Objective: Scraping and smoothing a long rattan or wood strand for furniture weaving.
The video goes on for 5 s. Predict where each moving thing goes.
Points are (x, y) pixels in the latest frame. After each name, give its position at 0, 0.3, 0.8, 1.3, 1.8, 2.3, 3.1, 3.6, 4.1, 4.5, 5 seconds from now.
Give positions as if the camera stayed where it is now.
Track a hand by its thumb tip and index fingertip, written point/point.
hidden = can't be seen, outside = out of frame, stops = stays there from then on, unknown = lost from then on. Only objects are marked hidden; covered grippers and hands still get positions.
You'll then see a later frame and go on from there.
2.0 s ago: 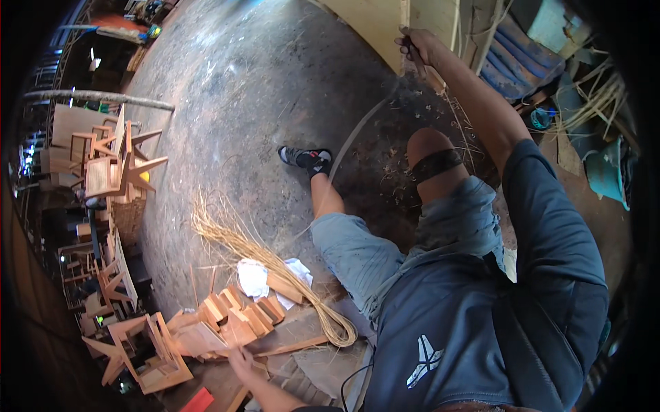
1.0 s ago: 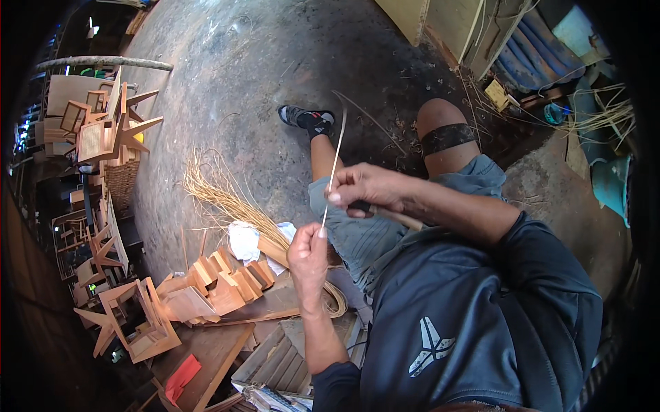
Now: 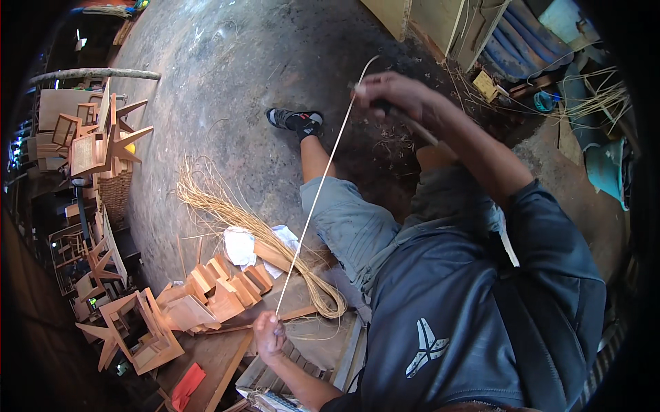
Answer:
long thin rattan strand: (326, 175) (350, 148) (362, 151) (350, 186) (358, 153) (360, 174) (376, 170) (365, 184) (356, 160) (384, 187) (376, 164)
wooden-handled knife: (400, 116) (384, 208) (398, 195) (396, 174) (396, 206) (402, 225) (410, 217) (409, 213) (404, 235) (417, 192) (412, 219)
left hand: (274, 311)/(276, 311) (328, 206)/(331, 207) (341, 253)/(342, 253) (301, 306)/(300, 305) (353, 215)/(357, 215) (353, 247)/(357, 247) (357, 261)/(362, 261) (353, 276)/(357, 277) (358, 243)/(365, 244) (355, 275)/(359, 275) (370, 223)/(376, 225)
right hand: (357, 86)/(359, 95) (342, 196)/(348, 199) (360, 180)/(365, 183) (365, 156)/(368, 157) (358, 194)/(360, 195) (360, 221)/(359, 219) (371, 215)/(372, 212) (367, 210)/(370, 210) (363, 234)/(362, 228) (379, 185)/(383, 184) (369, 215)/(372, 211)

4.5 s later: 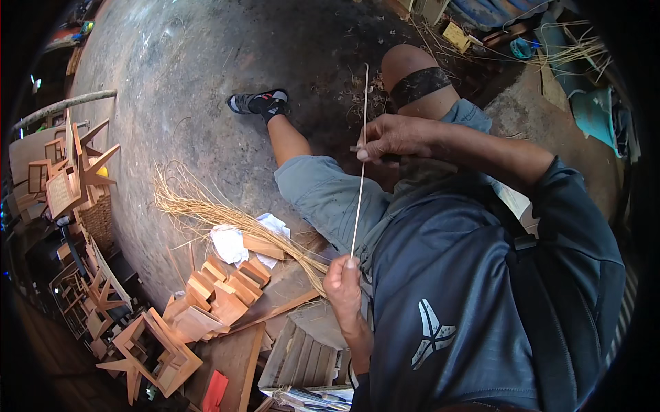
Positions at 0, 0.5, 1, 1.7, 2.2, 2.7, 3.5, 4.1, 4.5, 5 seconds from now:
long thin rattan strand: (364, 160) (351, 136) (362, 167) (354, 175) (352, 155) (344, 115) (339, 155) (339, 123) (343, 127) (348, 168)
wooden-handled knife: (402, 160) (402, 192) (410, 166) (404, 198) (399, 141) (395, 182) (391, 148) (391, 196) (397, 205) (399, 166)
left hand: (350, 261)/(355, 259) (356, 203)/(363, 203) (353, 246)/(355, 245) (353, 246)/(356, 244) (339, 286)/(340, 283) (347, 188)/(350, 186) (331, 271)/(334, 268) (343, 216)/(347, 216) (346, 215)/(351, 213) (346, 250)/(348, 247)
right hand: (358, 159)/(363, 157) (353, 196)/(356, 189) (360, 158)/(362, 157) (358, 205)/(361, 201) (354, 142)/(358, 141) (348, 181)/(351, 177) (342, 139)/(345, 140) (344, 195)/(346, 191) (352, 209)/(353, 204) (352, 166)/(347, 161)

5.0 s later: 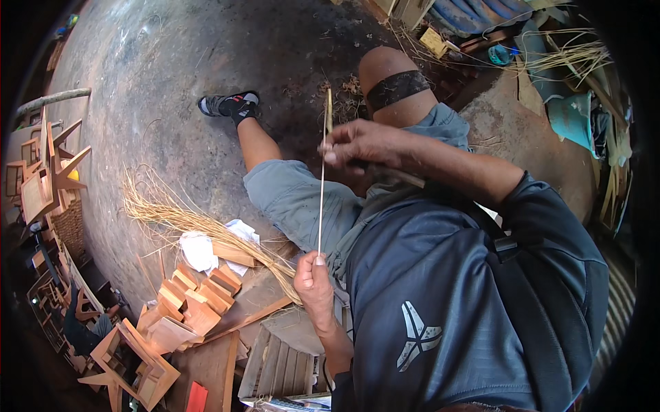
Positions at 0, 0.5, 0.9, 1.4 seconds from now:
long thin rattan strand: (323, 170) (333, 114) (315, 162) (321, 25)
wooden-handled knife: (376, 168) (379, 198) (389, 114) (344, 159)
left hand: (320, 254)/(322, 251) (325, 237)/(330, 235) (303, 263)/(307, 261) (282, 158)/(289, 154)
right hand: (328, 167)/(322, 163) (330, 201)/(332, 198) (342, 92)/(333, 93) (287, 136)/(291, 143)

